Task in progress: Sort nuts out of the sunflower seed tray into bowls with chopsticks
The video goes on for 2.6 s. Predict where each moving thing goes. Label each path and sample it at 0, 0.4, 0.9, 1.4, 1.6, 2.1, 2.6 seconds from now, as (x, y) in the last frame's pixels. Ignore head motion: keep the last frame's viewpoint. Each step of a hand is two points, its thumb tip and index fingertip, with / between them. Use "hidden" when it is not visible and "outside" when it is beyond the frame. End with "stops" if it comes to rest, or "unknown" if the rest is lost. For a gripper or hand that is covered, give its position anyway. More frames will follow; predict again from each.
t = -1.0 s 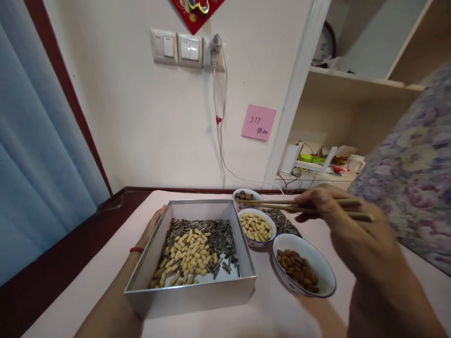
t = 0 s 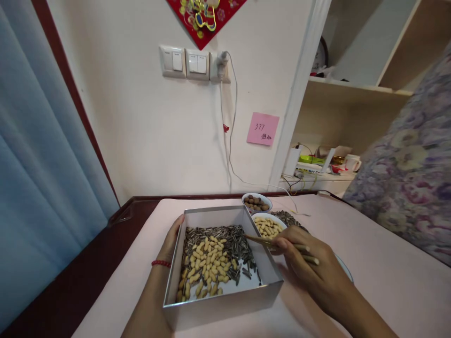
pair of wooden chopsticks: (282, 247) (265, 242) (273, 243) (267, 245) (270, 246) (289, 240) (328, 227)
right hand: (279, 237)/(277, 255) (258, 232)/(263, 250) (269, 232)/(271, 251) (261, 236)/(268, 257) (264, 237)/(267, 256) (297, 233)/(285, 243) (343, 221)/(326, 225)

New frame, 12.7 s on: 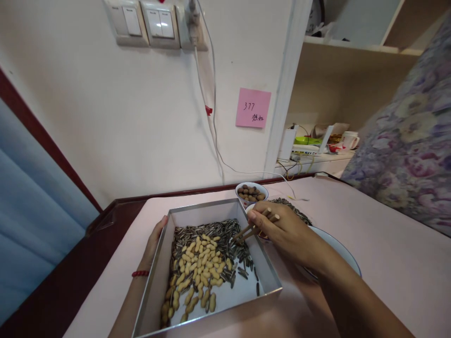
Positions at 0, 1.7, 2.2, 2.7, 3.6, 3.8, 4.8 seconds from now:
pair of wooden chopsticks: (255, 225) (260, 225) (255, 223) (265, 220) (312, 195) (265, 225) (284, 219)
right hand: (246, 210)/(258, 230) (251, 209)/(262, 230) (245, 211)/(253, 228) (258, 203)/(266, 226) (316, 176)/(298, 191) (257, 209)/(265, 233) (280, 200)/(280, 226)

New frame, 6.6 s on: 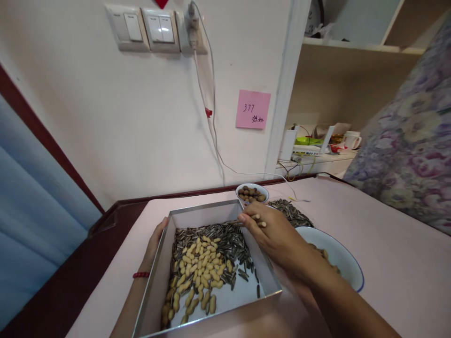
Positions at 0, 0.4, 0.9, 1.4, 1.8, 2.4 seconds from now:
pair of wooden chopsticks: (247, 222) (257, 221) (244, 223) (265, 214) (331, 189) (278, 218)
right hand: (241, 214)/(244, 226) (250, 207)/(259, 228) (237, 214)/(243, 228) (265, 198)/(260, 218) (328, 172)/(321, 189) (271, 201)/(272, 224)

